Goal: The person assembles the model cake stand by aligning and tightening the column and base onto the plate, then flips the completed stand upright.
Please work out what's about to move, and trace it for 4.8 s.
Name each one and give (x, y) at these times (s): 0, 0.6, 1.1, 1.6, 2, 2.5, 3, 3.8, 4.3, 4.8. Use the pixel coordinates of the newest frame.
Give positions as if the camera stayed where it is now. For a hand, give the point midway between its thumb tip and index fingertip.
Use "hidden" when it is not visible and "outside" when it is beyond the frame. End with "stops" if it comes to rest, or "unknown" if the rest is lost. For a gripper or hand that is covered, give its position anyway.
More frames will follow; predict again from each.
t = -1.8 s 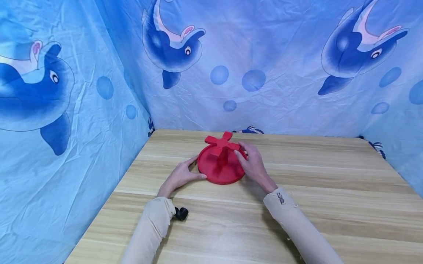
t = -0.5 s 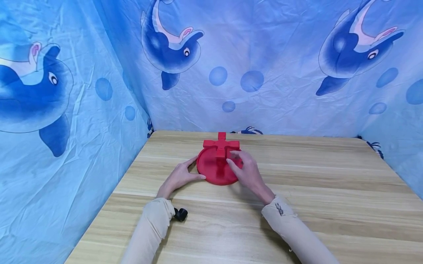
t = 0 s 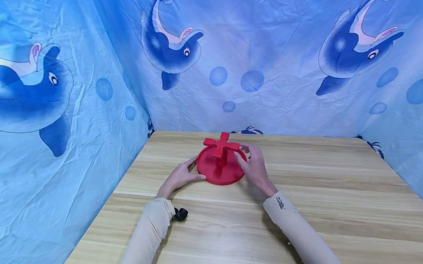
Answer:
right hand: (235, 150) (232, 147) (230, 151) (230, 150) (230, 151) (230, 151) (229, 151) (239, 166) stops

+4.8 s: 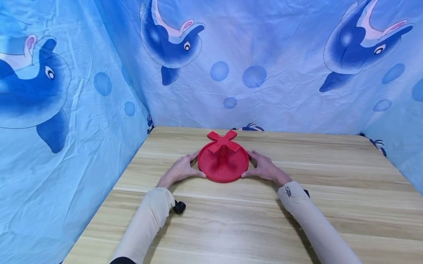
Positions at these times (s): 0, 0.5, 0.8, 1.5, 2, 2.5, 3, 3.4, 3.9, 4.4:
red round cake stand plate: (223, 162) (226, 160) (230, 155) (237, 148) (241, 152) stops
red cross-shaped base with column: (223, 140) (226, 134) (231, 128) (236, 125) hidden hidden hidden hidden hidden (240, 176)
left hand: (200, 163) (201, 160) (203, 152) (210, 146) stops
right hand: (241, 163) (243, 160) (251, 154) (258, 142) (263, 145) (264, 145) (264, 147) stops

